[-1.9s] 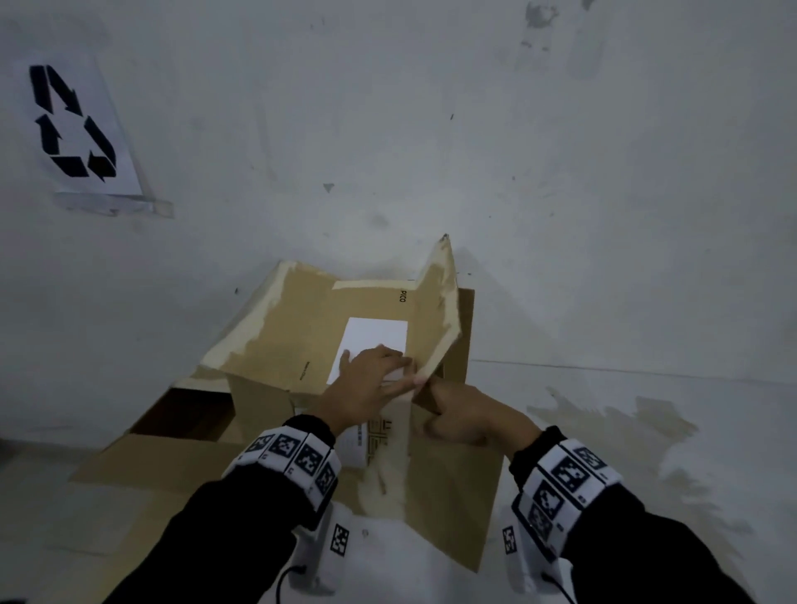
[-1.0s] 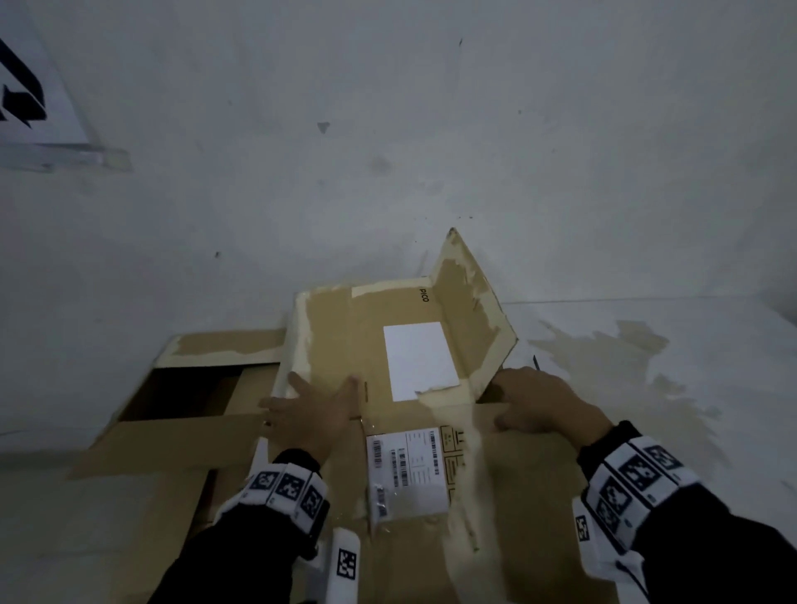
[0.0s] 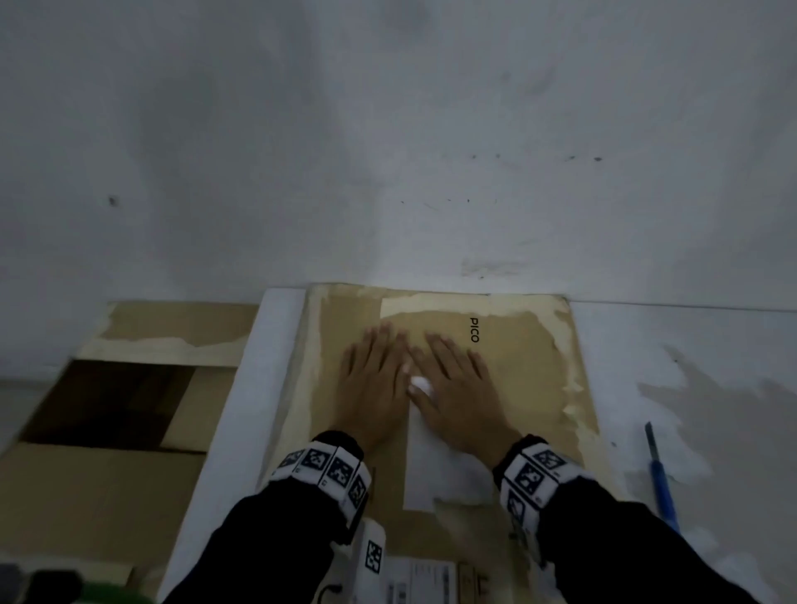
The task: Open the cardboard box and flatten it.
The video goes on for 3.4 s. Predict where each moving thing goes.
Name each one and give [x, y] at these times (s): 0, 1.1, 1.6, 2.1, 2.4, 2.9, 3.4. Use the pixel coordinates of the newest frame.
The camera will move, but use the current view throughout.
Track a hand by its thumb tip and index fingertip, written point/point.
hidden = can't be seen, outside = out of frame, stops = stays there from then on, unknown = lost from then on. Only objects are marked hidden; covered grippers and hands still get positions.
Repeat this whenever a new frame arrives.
cardboard box with white labels: [442, 504] [434, 526] [437, 536] [434, 569] [436, 600] outside outside
left hand: [405, 367]/[401, 325] [407, 472]/[388, 416] [403, 474]/[386, 416] outside outside outside outside
right hand: [414, 386]/[416, 355] [427, 474]/[446, 420] [410, 506]/[432, 452] outside outside outside outside

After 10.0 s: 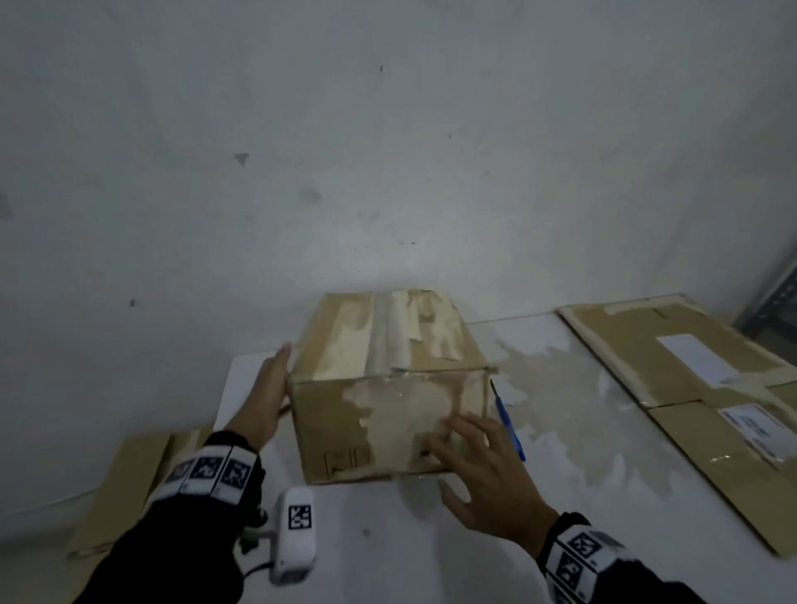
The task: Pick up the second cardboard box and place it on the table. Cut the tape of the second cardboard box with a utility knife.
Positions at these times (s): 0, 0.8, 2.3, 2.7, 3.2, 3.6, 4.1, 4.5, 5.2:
cardboard box with taped seam: [390, 384] [417, 400] [429, 427] stops
blue utility knife: [507, 422] [499, 404] [438, 378] [426, 375] [427, 373] [434, 374] [440, 376] [430, 386] [446, 406]
left hand: [295, 344]/[310, 356] [423, 396]/[397, 380] [403, 365]/[384, 334] [400, 368]/[390, 335] [400, 367]/[391, 335] [402, 367]/[391, 337] [399, 367]/[395, 340] stops
right hand: [445, 483]/[427, 441] [504, 426]/[496, 423] [418, 348]/[420, 356] [406, 346]/[409, 356] [405, 351]/[412, 356] [410, 356]/[420, 358] [422, 359]/[425, 366] [404, 358]/[405, 363] [423, 384]/[430, 389]

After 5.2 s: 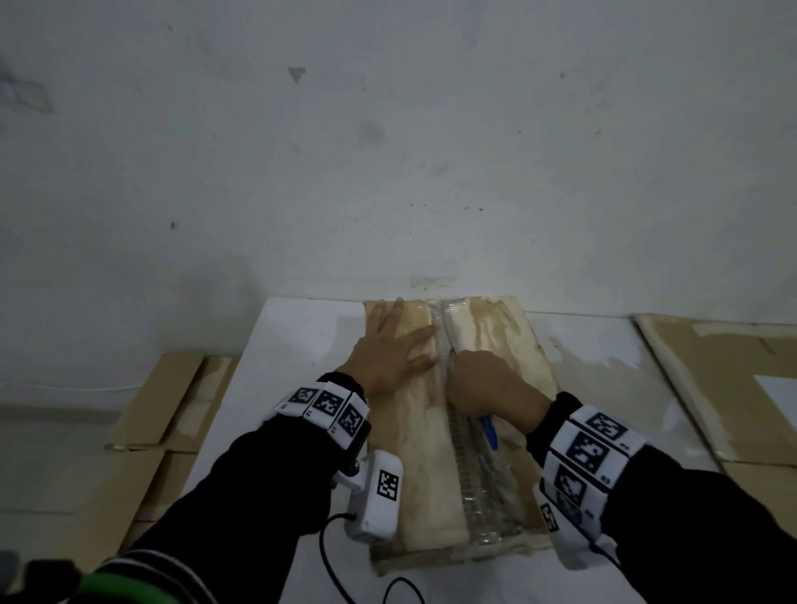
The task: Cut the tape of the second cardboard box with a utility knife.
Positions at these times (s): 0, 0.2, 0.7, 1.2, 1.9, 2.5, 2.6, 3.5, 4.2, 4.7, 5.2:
cardboard box with taped seam: [456, 426] [457, 428] [461, 436] [466, 443] [472, 459] [484, 463] [488, 467] [487, 494] [500, 464] [504, 469] [496, 478]
blue utility knife: [481, 416] [495, 420] [506, 435] [536, 504] [542, 548] outside outside [590, 525] [602, 547] [601, 482] [630, 557]
left hand: [435, 357]/[434, 325] [437, 356]/[435, 324] [457, 416]/[450, 363] [457, 418]/[449, 364] [472, 509]/[453, 437] [478, 521]/[455, 435] [488, 542]/[457, 436] [402, 550]/[442, 491] [460, 449]/[480, 408] [516, 484]/[509, 439] [494, 453]/[489, 449]
right hand: [459, 383]/[467, 393] [464, 391]/[477, 405] [471, 400]/[484, 420] [489, 460]/[502, 481] [494, 493]/[509, 525] [527, 582]/outside outside [548, 488]/[559, 514] [561, 482]/[554, 508] [590, 477]/[601, 505] [579, 504]/[584, 539]

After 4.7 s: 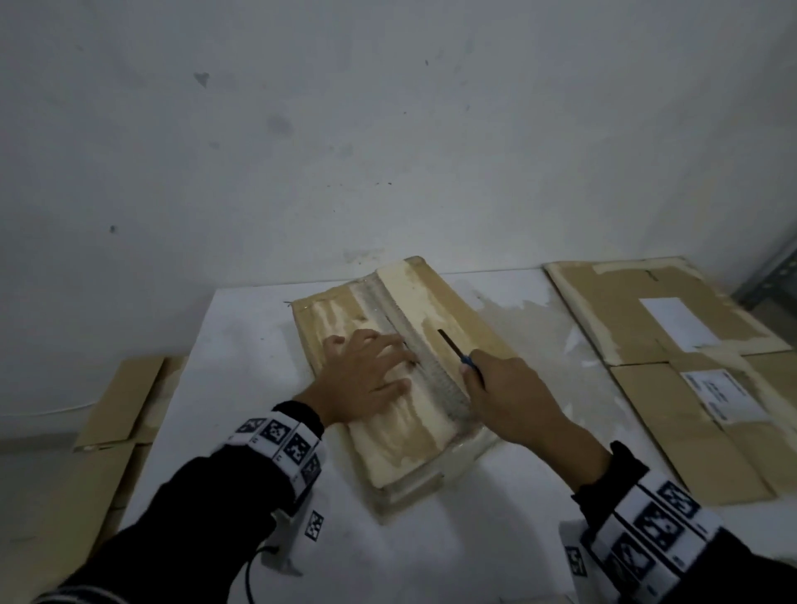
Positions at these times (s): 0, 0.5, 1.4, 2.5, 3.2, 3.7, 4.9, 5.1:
cardboard box with taped seam: [408, 376] [401, 383] [398, 383] [405, 384] [407, 387] [413, 401] [405, 381] [403, 383]
blue utility knife: [471, 365] [490, 411] [461, 426] [489, 464] [500, 494] [502, 519] [480, 466] [461, 461]
left hand: [411, 380]/[416, 357] [395, 362]/[397, 365] [395, 360]/[409, 356] [399, 366]/[416, 358] [414, 426]/[421, 423] [423, 414]/[433, 417] [391, 449]/[378, 408] [378, 443]/[368, 417]
right hand: [462, 362]/[473, 382] [452, 381]/[461, 408] [424, 403]/[435, 415] [440, 441]/[450, 458] [451, 459]/[462, 480] [454, 484]/[458, 495] [469, 467]/[477, 483] [451, 464]/[459, 469]

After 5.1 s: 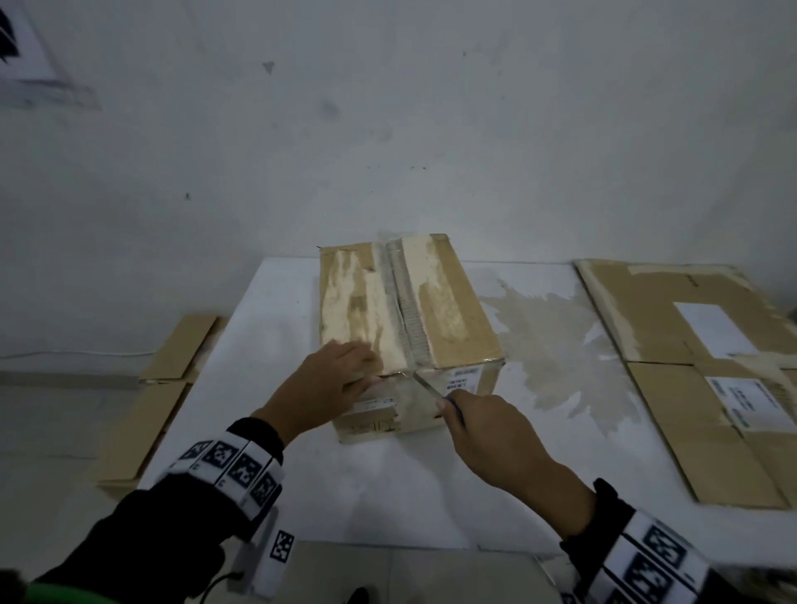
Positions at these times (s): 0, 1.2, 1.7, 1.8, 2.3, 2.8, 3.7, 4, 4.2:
blue utility knife: [448, 402] [422, 380] [466, 373] [464, 370] [459, 379] [453, 404] [444, 377] [485, 394] [501, 393]
left hand: [378, 378]/[374, 361] [374, 365]/[372, 362] [386, 385]/[413, 366] [409, 368]/[405, 373] [424, 344]/[399, 346] [419, 337]/[404, 326] [424, 337]/[416, 333] [440, 363]/[421, 344] [441, 364]/[422, 340]
right hand: [438, 401]/[447, 412] [430, 383]/[413, 346] [464, 373]/[455, 354] [462, 372]/[454, 355] [451, 377]/[449, 362] [443, 398]/[447, 358] [444, 379]/[443, 352] [475, 389]/[475, 362] [486, 391]/[490, 378]

